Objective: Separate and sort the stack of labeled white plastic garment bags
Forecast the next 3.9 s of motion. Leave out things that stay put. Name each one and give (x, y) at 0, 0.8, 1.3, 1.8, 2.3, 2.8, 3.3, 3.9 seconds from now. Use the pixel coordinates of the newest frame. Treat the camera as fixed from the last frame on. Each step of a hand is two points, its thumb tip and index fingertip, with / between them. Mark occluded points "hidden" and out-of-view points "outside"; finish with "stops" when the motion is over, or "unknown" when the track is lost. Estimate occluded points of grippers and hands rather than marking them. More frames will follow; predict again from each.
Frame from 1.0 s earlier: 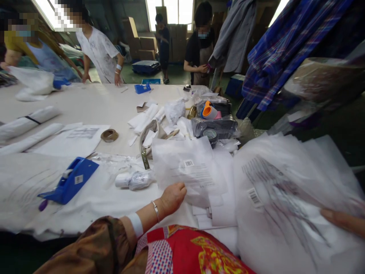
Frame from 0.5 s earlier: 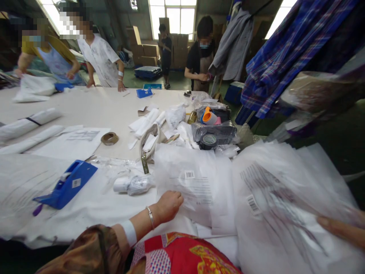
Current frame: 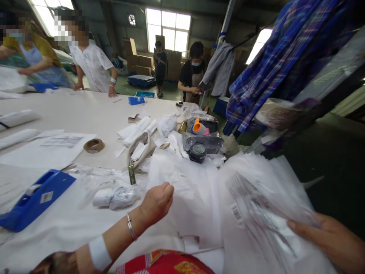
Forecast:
stack of white plastic garment bags: (265, 213) (267, 210) (261, 207) (267, 216) (273, 225) (272, 218) (261, 220) (258, 220)
white plastic bag with barcode label: (180, 194) (180, 204) (172, 214) (180, 216) (178, 223) (188, 213) (176, 227) (197, 224)
left hand: (171, 194)/(171, 197) (181, 197)/(176, 198) (198, 169)/(196, 172) (214, 168)/(213, 173) (231, 191)/(228, 191) (225, 168)/(227, 171) (223, 188)/(225, 193) (254, 206)/(255, 208)
right hand: (288, 217)/(285, 222) (288, 220)/(272, 211) (285, 218)/(276, 218) unknown

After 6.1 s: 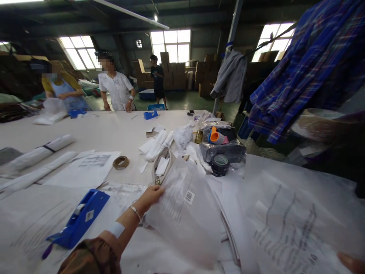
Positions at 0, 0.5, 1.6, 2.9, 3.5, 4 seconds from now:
stack of white plastic garment bags: hidden (300, 228) (304, 240) (262, 235) (259, 217) (245, 212)
white plastic bag with barcode label: (184, 212) (188, 214) (231, 258) hidden hidden hidden
left hand: (166, 188)/(164, 194) (180, 195)/(175, 196) (265, 236)/(273, 239) (267, 223)/(262, 218) (237, 210)/(243, 203) (241, 216)/(246, 206)

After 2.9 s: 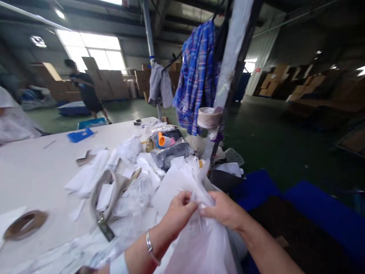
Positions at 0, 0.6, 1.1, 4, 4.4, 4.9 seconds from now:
stack of white plastic garment bags: (197, 217) (199, 201) (189, 202) (200, 212) (200, 220) (200, 220)
left hand: (198, 205)/(196, 203) (175, 208)/(181, 198) (172, 214)/(179, 200) (171, 229)/(178, 225) (168, 227)/(178, 224) (149, 236)/(161, 216)
right hand: (202, 214)/(195, 204) (204, 199)/(202, 198) (188, 201)/(184, 200) unknown

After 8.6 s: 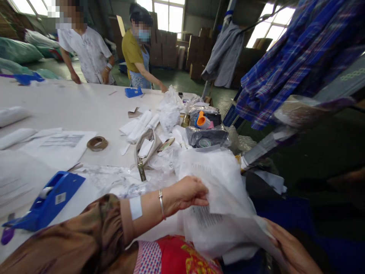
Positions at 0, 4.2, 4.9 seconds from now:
white plastic bag with barcode label: (234, 209) (212, 229) (245, 209)
left hand: (209, 193)/(205, 188) (201, 214)/(205, 210) (218, 184)/(223, 181)
right hand: (264, 226)/(260, 221) (239, 251)/(228, 227) (295, 230)/(298, 209)

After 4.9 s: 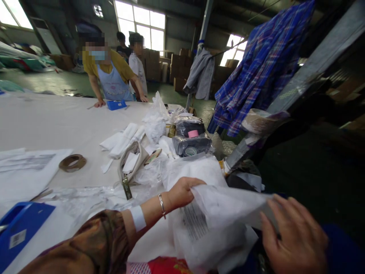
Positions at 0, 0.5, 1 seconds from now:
white plastic bag with barcode label: (228, 213) (205, 192) (197, 206)
left hand: (203, 192)/(207, 189) (179, 173)/(181, 175) unknown
right hand: (268, 225)/(266, 205) (239, 213)/(229, 210) (213, 215)/(212, 219)

